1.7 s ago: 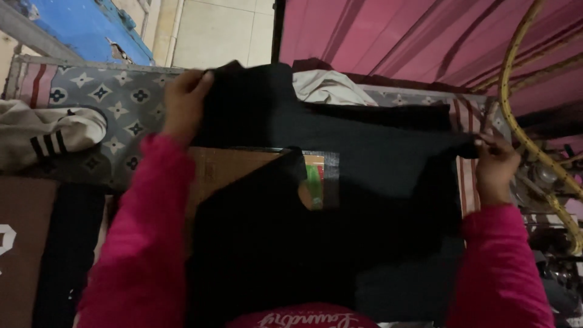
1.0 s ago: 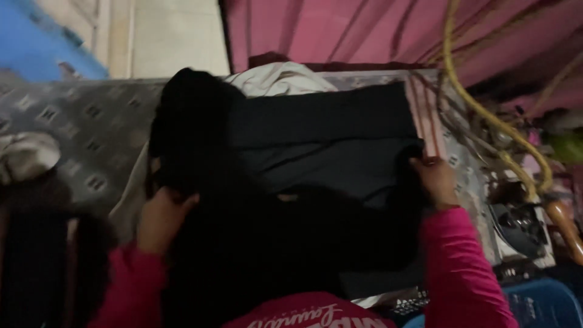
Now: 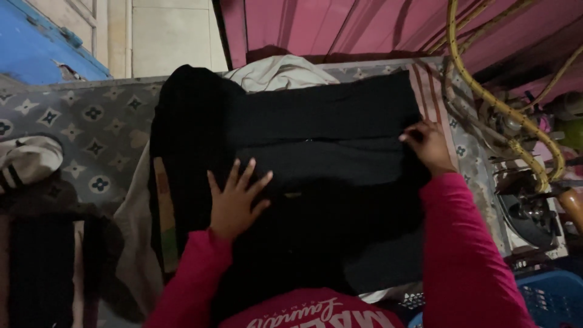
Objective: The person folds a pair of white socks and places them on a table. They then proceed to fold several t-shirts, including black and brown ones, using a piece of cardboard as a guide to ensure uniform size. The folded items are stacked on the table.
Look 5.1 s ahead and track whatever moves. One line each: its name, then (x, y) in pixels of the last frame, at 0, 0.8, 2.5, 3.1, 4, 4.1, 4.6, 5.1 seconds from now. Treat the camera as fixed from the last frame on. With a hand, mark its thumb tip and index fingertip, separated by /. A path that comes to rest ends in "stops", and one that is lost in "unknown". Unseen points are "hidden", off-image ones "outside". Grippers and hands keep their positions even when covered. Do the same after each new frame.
black t-shirt with green logo: (291, 202) (292, 206) (201, 243) (201, 232) (263, 220) (255, 218) (205, 239) outside
cardboard folding guide: (165, 211) (165, 211) (117, 231) (138, 280) hidden hidden hidden outside
left hand: (264, 197)/(261, 168) (231, 223)/(216, 180) (166, 220)/(174, 201) (174, 190)/(168, 165) (228, 143)/(217, 140) (217, 154)/(204, 148) (156, 292)/(147, 286) outside
right hand: (403, 139)/(408, 124) (413, 159)/(416, 136) (254, 234)/(249, 208) (195, 282)/(175, 259) (325, 161)/(322, 169) (329, 160)/(322, 170) (291, 185)/(277, 173) outside

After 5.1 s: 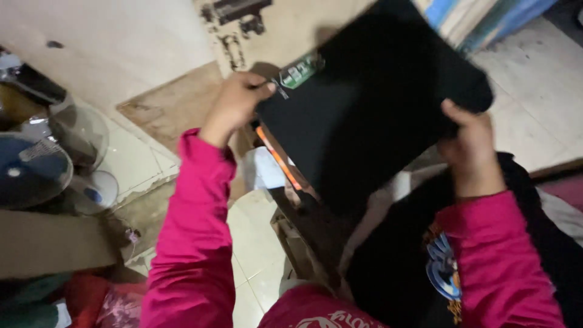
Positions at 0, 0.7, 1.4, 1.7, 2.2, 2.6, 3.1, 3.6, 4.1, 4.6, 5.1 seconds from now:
black t-shirt with green logo: (369, 105) (334, 137) (336, 134) (331, 130) (353, 103) stops
black t-shirt with blue cartoon print: (428, 260) (428, 260) (428, 260) (428, 260) (428, 260) (428, 260) (522, 283) (519, 282) (517, 277) (507, 271) (508, 279)
cardboard folding guide: (281, 164) (293, 187) (389, 123) (423, 100) (520, 20) (525, 193) (458, 240) (452, 237) (444, 231) (420, 217) (420, 217)
left hand: (273, 90)/(269, 97) (254, 129)/(243, 117) (291, 184)/(294, 188) (292, 181)/(289, 196) (296, 212)/(296, 215) (370, 260)/(357, 249) (348, 256)/(345, 250) (354, 262)/(347, 268) (346, 271)/(348, 270) (358, 269)/(364, 264) (377, 207)/(387, 218)
right hand: (443, 105)/(448, 81) (330, 117)/(335, 81) (409, 87)/(407, 87) (408, 83)/(413, 87) (567, 20)/(569, 22) outside (496, 289)/(507, 289) (492, 282)/(501, 278) (485, 274)/(496, 273) (454, 274)/(479, 264) outside

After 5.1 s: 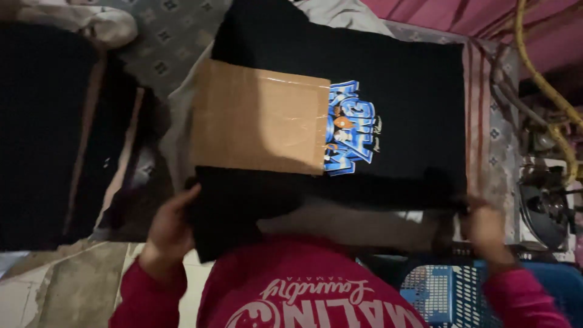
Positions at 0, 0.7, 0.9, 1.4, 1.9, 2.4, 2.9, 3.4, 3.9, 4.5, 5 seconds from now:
black t-shirt with blue cartoon print: (337, 137) (355, 92) (349, 95) (355, 92) (352, 82) (347, 102) (337, 115) (347, 117) (354, 120) (354, 125) (359, 124)
left hand: (196, 188)/(215, 186) (261, 114)/(241, 79) (254, 98)/(232, 61) outside outside/(239, 0) (243, 96)/(241, 94) (265, 90)/(251, 70) (256, 149)/(260, 140) (248, 142)/(260, 133) (244, 135)/(257, 129) (257, 101)/(246, 100)
right hand: (459, 213)/(454, 194) (443, 148)/(456, 130) (463, 136)/(465, 123) (461, 44)/(453, 33) (492, 76)/(490, 77) (470, 120)/(467, 114) (409, 100)/(408, 94) (309, 139)/(308, 129) (311, 157)/(302, 143) (302, 144)/(302, 134) (308, 120)/(324, 98)

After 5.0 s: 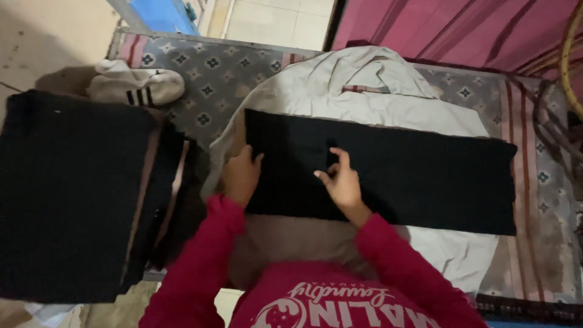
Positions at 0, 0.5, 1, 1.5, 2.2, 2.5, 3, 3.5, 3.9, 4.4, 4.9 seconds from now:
black t-shirt with blue cartoon print: (373, 173) (369, 165) (362, 174) (360, 171) (358, 162) (350, 163) (350, 167) (296, 160) (285, 158) (292, 154) (307, 179)
cardboard folding guide: (240, 135) (240, 135) (240, 135) (240, 135) (240, 135) (240, 135) (240, 135) (240, 135) (226, 124) hidden hidden
left hand: (263, 153)/(252, 152) (321, 150)/(320, 124) (323, 150)/(324, 125) (323, 150)/(322, 126) (323, 148)/(322, 123) (320, 147)/(319, 122) (323, 148)/(319, 125) (274, 146)/(276, 133) (242, 144)/(233, 129) (258, 105)/(249, 97) (289, 102)/(288, 85)
right hand: (317, 172)/(333, 149) (478, 150)/(496, 133) (500, 150)/(521, 136) (487, 146)/(503, 136) (473, 164)/(488, 148) (449, 163)/(461, 144) (454, 182)/(466, 182) (325, 179)/(324, 157) (291, 174)/(296, 146) (246, 204)/(233, 179) (381, 164)/(382, 157)

